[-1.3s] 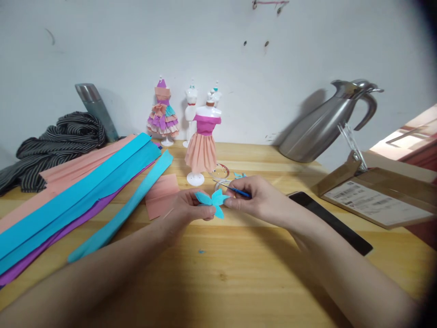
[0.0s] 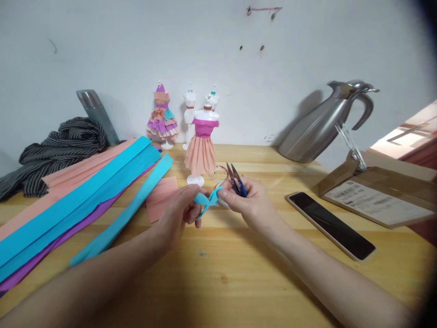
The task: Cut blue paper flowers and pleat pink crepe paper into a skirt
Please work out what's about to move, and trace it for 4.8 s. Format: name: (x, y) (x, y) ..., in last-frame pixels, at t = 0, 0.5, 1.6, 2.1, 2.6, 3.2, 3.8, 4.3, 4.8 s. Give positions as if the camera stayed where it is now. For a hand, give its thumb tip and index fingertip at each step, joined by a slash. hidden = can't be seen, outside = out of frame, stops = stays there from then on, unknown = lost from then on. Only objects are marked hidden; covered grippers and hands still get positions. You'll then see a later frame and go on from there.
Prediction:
blue paper flower: (208, 200) (209, 195) (206, 202) (207, 203) (208, 203) (209, 204) (214, 211) (210, 202) (213, 208)
blue-handled thread snips: (237, 181) (239, 180) (230, 187) (230, 188) (230, 190) (228, 191) (226, 185) (229, 191) (229, 189)
left hand: (200, 186)/(208, 202) (212, 197)/(213, 208) (215, 204)/(206, 211) (212, 204)/(208, 209) (215, 206)/(206, 212) (216, 207)/(210, 214) (218, 206)/(210, 218) (216, 203)/(207, 211) (214, 203)/(212, 214)
right hand: (215, 190)/(223, 196) (216, 189)/(221, 195) (214, 198)/(219, 203) (213, 201)/(219, 204) unknown

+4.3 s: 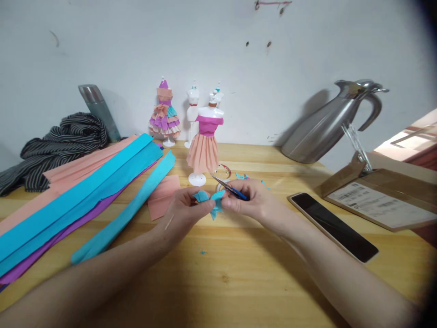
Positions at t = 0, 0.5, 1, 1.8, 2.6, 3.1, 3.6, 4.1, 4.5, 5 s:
blue paper flower: (213, 200) (216, 207) (212, 204) (213, 203) (211, 188) (235, 162) (246, 143) (238, 144) (240, 150) (241, 151)
blue-handled thread snips: (232, 190) (233, 187) (232, 189) (233, 188) (234, 175) (260, 137) (273, 130) (265, 132) (272, 131) (275, 129)
left hand: (218, 202)/(210, 210) (217, 202)/(214, 213) (210, 198)/(209, 206) (212, 199)/(209, 208) (214, 191)/(208, 200) (243, 168)/(228, 173) (253, 141)/(245, 146) (244, 143)/(236, 151) (247, 150)/(238, 153) (245, 151)/(235, 155)
right hand: (218, 205)/(227, 207) (220, 201)/(226, 204) (218, 201)/(230, 205) (218, 199)/(229, 205) (220, 190)/(228, 192) (251, 143)/(259, 168) (252, 140)/(260, 152) (251, 135)/(253, 155) (249, 141)/(256, 150) (258, 135)/(255, 149)

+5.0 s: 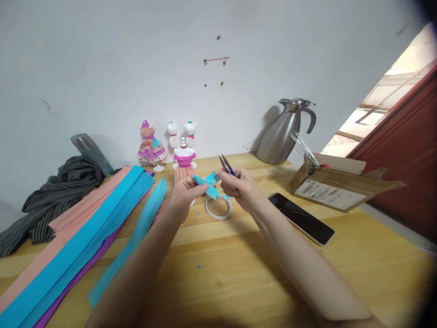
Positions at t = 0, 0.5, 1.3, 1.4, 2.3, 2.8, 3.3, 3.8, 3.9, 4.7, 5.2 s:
blue paper flower: (210, 185) (210, 189) (209, 194) (209, 193) (210, 192) (209, 192) (208, 192) (208, 191) (207, 191) (207, 189) (204, 187)
blue-handled thread snips: (227, 168) (229, 170) (221, 182) (223, 180) (226, 174) (224, 178) (223, 182) (223, 179) (224, 179) (224, 177) (223, 175)
right hand: (216, 175)/(219, 181) (214, 181)/(213, 179) (213, 190)/(217, 195) (213, 188)/(213, 192) (215, 182)/(220, 189) (213, 186)/(218, 192) (213, 189)/(221, 195) (212, 186)/(218, 190) (211, 186)/(218, 190) (213, 185)/(217, 187) (222, 179)/(219, 189)

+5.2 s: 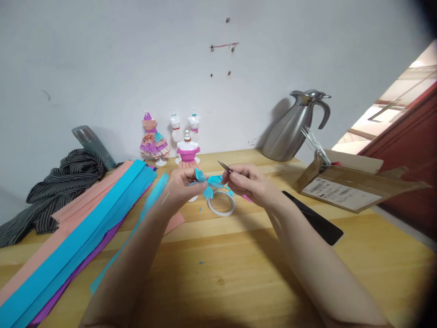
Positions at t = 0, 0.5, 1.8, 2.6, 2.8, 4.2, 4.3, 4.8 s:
blue paper flower: (208, 183) (204, 182) (207, 184) (206, 209) (206, 218) (207, 229) stops
blue-handled thread snips: (229, 170) (234, 183) (233, 186) (227, 199) (225, 207) (219, 211) (218, 211) (219, 214)
left hand: (210, 184)/(208, 184) (208, 185)/(205, 184) (207, 191)/(208, 191) (209, 212)/(207, 212) (209, 220)/(204, 223) (212, 232)/(207, 235) (211, 232)/(208, 234) (214, 237)/(209, 237)
right hand: (228, 175)/(224, 185) (239, 177)/(234, 198) (230, 176)/(226, 198) (225, 193)/(229, 214) (226, 204)/(217, 212) (212, 224)/(213, 224) (213, 222)/(212, 222) (211, 226)/(214, 227)

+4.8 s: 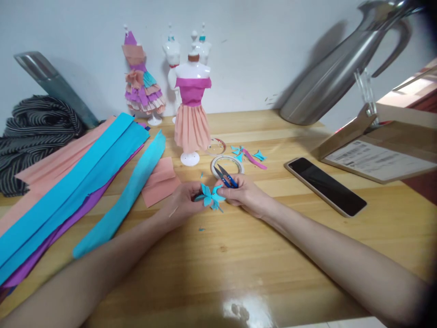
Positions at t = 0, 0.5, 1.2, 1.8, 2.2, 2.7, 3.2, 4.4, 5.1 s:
blue paper flower: (211, 197) (210, 199) (209, 198) (207, 198) (207, 199) (207, 194) (206, 193) (210, 197) (198, 202)
blue-handled thread snips: (226, 179) (227, 182) (233, 180) (223, 191) (218, 189) (226, 183) (222, 188) (218, 184) (226, 172)
left hand: (218, 204)/(211, 204) (216, 203)/(210, 204) (213, 203)/(210, 206) (204, 183)/(208, 203) (203, 181)/(211, 203) (200, 177)/(208, 196) (200, 176)/(208, 195) (215, 197)/(208, 196) (195, 182)/(197, 186)
right hand: (215, 192)/(218, 193) (213, 196)/(218, 193) (214, 191)/(216, 186) (208, 201)/(209, 202) (209, 194)/(210, 200) (213, 189)/(219, 195) (210, 195)/(212, 199) (206, 190)/(215, 198) (226, 176)/(223, 177)

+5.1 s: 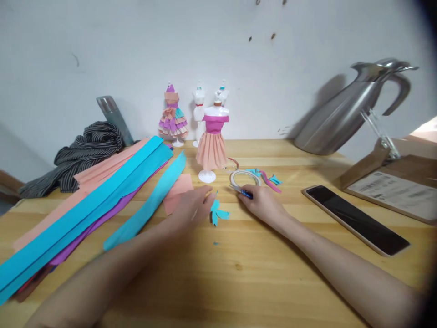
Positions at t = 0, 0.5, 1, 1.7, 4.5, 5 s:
blue paper flower: (218, 212) (218, 212) (218, 212) (218, 212) (218, 212) (218, 201)
blue-handled thread snips: (242, 191) (244, 194) (243, 195) (242, 198) (246, 192) (231, 208)
wide blue crepe paper strip: (96, 199) (80, 208) (113, 159) (60, 220) stops
purple crepe paper strip: (104, 219) (104, 219) (104, 219) (132, 183) (106, 189) (106, 189)
narrow light blue crepe paper strip: (152, 205) (152, 205) (152, 205) (152, 205) (152, 205) (143, 183)
small peach crepe paper piece: (178, 191) (178, 191) (178, 191) (178, 191) (178, 191) (166, 178)
left hand: (214, 195)/(215, 200) (165, 181)/(162, 169) (118, 152)/(120, 149) (144, 175)/(137, 173) (195, 216)/(193, 224) (166, 185)/(172, 186)
right hand: (242, 195)/(239, 196) (237, 194)/(240, 202) (234, 195)/(237, 203) (232, 197)/(238, 206) (236, 198)/(242, 203) (232, 209)/(224, 212)

